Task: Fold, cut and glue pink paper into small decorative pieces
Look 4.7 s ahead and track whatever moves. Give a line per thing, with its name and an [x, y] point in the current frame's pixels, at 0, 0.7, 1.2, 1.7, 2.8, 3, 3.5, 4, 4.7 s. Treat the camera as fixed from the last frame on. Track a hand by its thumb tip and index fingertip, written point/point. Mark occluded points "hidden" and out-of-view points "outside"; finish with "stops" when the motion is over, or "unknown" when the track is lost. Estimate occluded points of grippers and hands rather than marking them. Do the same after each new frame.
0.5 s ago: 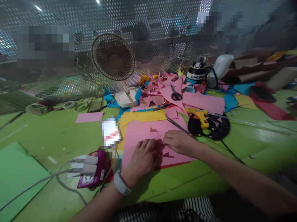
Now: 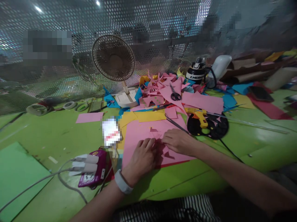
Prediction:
left hand: [160, 155]/[158, 150] [158, 155]/[159, 149] [160, 155]/[160, 147] [161, 154]/[161, 145] [160, 154]/[162, 147] [161, 154]/[162, 146] [160, 154]/[162, 146] [161, 139]/[152, 144] [158, 141]/[152, 144]
right hand: [165, 144]/[164, 144] [163, 151]/[165, 148] [169, 153]/[166, 148] [171, 155]/[165, 147] [166, 143]/[173, 150] [168, 143]/[175, 148] [165, 145]/[172, 150] [166, 146]/[172, 150] [164, 146]/[171, 150]

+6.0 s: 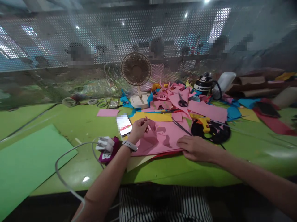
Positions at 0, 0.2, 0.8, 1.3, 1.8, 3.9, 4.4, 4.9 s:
small folded pink paper piece: [152, 126] [147, 121] [142, 115] [151, 127] [153, 124] [160, 124] [161, 126] [162, 131]
large pink paper sheet: [161, 138] [160, 133] [160, 129] [165, 138] stops
left hand: [150, 120]/[149, 125] [144, 116]/[144, 120] [134, 110]/[135, 112] [147, 116]/[149, 118] [150, 120]/[149, 116] [158, 127]/[158, 129] [159, 128]/[161, 130] [161, 133]/[162, 134]
right hand: [185, 151]/[179, 150] [180, 143]/[182, 145] [181, 140]/[177, 139] [161, 137]/[153, 127] [165, 135]/[157, 124] unknown

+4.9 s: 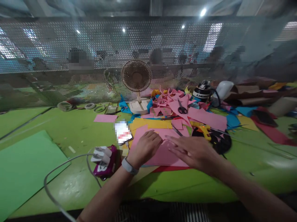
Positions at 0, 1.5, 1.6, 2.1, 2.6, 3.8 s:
small folded pink paper piece: [164, 140] [162, 136] [161, 135] [158, 134] [163, 136] [161, 138]
left hand: [163, 143]/[164, 144] [156, 140]/[153, 138] [156, 138]/[154, 134] [151, 130]/[148, 135] [157, 138]/[152, 142] [154, 141]/[150, 146]
right hand: [172, 149]/[167, 139] [170, 137]/[168, 132] [170, 138]/[168, 130] [194, 136]/[189, 136] [189, 129]/[187, 130] [185, 133]/[186, 134]

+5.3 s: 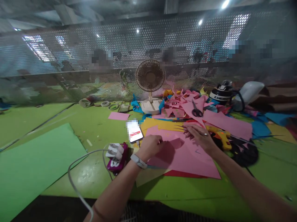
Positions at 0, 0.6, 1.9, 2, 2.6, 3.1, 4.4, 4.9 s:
yellow hot glue gun: [222, 136] [222, 136] [220, 132] [219, 132] [245, 132] [234, 127] [194, 138] [192, 141]
metal tweezers: [198, 130] [188, 135] [196, 141] [196, 141] [196, 141] [196, 141] hidden hidden
left hand: [166, 141]/[161, 144] [166, 143]/[159, 148] [167, 141]/[160, 148] [167, 141]/[160, 147] [166, 141]/[160, 146] [165, 144]/[163, 143] [167, 135]/[168, 141] [165, 134]/[167, 138]
right hand: [188, 128]/[184, 127] [184, 136]/[179, 132] [221, 138]/[228, 139] [220, 139]/[228, 140] [245, 138]/[250, 140] [228, 134]/[227, 132] [186, 145]/[188, 146] [184, 150]/[185, 145]

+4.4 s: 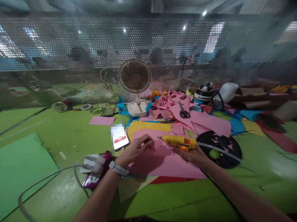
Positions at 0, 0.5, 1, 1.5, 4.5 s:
small folded pink paper piece: [157, 144] [155, 145] [154, 147] [154, 147] [162, 148]
left hand: [153, 141]/[155, 147] [152, 140]/[153, 144] [152, 139]/[153, 143] [153, 140]/[154, 143] [153, 149]/[152, 152]

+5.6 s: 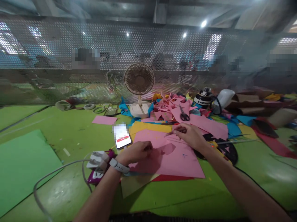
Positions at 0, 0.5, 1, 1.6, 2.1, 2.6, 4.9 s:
metal tweezers: [174, 131] [176, 132] [172, 134] [172, 133] [169, 131] [147, 127] [160, 127]
small folded pink paper piece: [162, 146] [162, 147] [161, 145] [160, 142] [152, 146] stops
left hand: [150, 151]/[152, 152] [150, 151]/[154, 153] [151, 151]/[154, 152] [149, 144]/[151, 144] [168, 165]/[173, 162] [174, 179]/[177, 175] [167, 161]/[170, 160]
right hand: [175, 132]/[174, 131] [172, 133]/[171, 135] [168, 135]/[166, 135] [169, 133]/[166, 134] [167, 130]/[165, 132] [147, 127]/[146, 128] [157, 127]/[156, 129]

